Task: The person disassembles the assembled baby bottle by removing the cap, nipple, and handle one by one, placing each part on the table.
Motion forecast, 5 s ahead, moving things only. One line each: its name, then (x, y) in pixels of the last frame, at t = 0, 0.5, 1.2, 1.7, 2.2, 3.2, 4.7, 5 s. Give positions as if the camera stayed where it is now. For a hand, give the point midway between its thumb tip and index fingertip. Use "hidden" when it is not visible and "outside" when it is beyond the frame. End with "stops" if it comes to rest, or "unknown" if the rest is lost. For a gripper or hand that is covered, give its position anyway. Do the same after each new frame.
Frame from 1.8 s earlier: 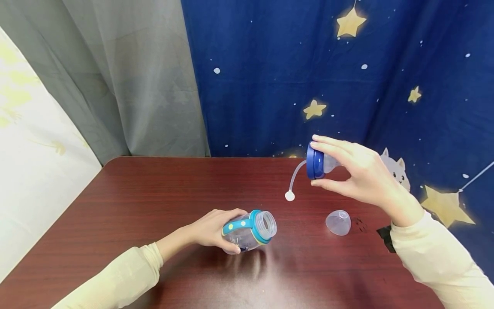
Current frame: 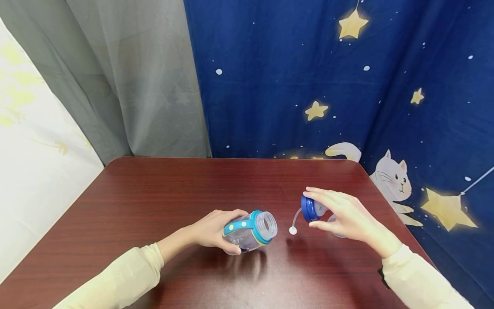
blue nipple collar with straw: (310, 209) (312, 217) (318, 228) (322, 239) (322, 249) (324, 257) stops
right hand: (304, 211) (304, 220) (311, 230) (314, 241) (315, 251) (316, 259) (290, 226) (276, 234)

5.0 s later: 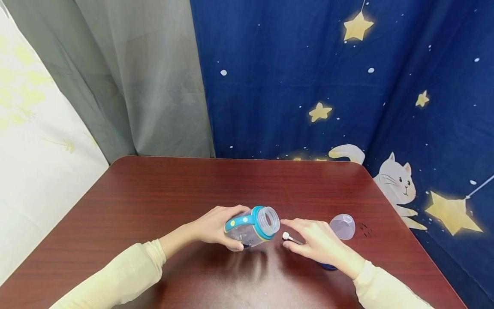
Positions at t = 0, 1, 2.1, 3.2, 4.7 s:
turquoise and yellow handle ring: (254, 219) (255, 218) (255, 219) (256, 220) (278, 202)
right hand: (278, 234) (268, 238) (269, 233) (272, 229) (295, 212)

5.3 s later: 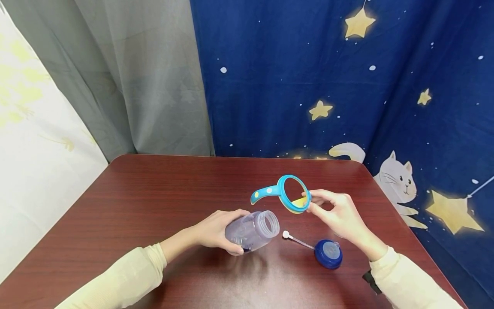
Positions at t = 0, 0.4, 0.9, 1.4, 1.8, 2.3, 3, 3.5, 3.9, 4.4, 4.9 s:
turquoise and yellow handle ring: (282, 191) (283, 183) (285, 167) (286, 151) (285, 145) (281, 139) (275, 140) (273, 149) (274, 157) (275, 161) (272, 174)
right hand: (301, 203) (304, 197) (307, 183) (307, 171) (303, 167) (298, 162) (289, 164) (285, 170) (286, 175) (286, 179) (283, 186)

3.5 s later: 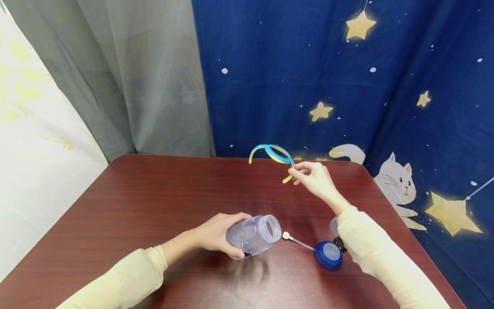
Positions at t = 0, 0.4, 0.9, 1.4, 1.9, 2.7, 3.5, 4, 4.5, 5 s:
turquoise and yellow handle ring: (273, 150) (275, 157) (276, 162) (272, 174) (273, 179) (273, 184) (272, 189) stops
right hand: (286, 171) (286, 176) (286, 179) (283, 187) (283, 191) (286, 195) (286, 199) (287, 194) (290, 183) (291, 178)

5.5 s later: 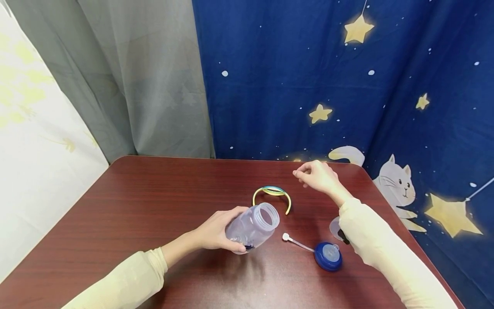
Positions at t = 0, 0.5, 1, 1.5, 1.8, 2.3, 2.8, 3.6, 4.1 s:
clear baby bottle body: (252, 227) (252, 223) (253, 223) (255, 226) (256, 228) (259, 231) stops
left hand: (245, 232) (245, 227) (247, 226) (249, 230) (249, 232) (253, 236) stops
right hand: (291, 175) (293, 174) (294, 182) (291, 194) (289, 197) (289, 201) (289, 204) (288, 208) (289, 208)

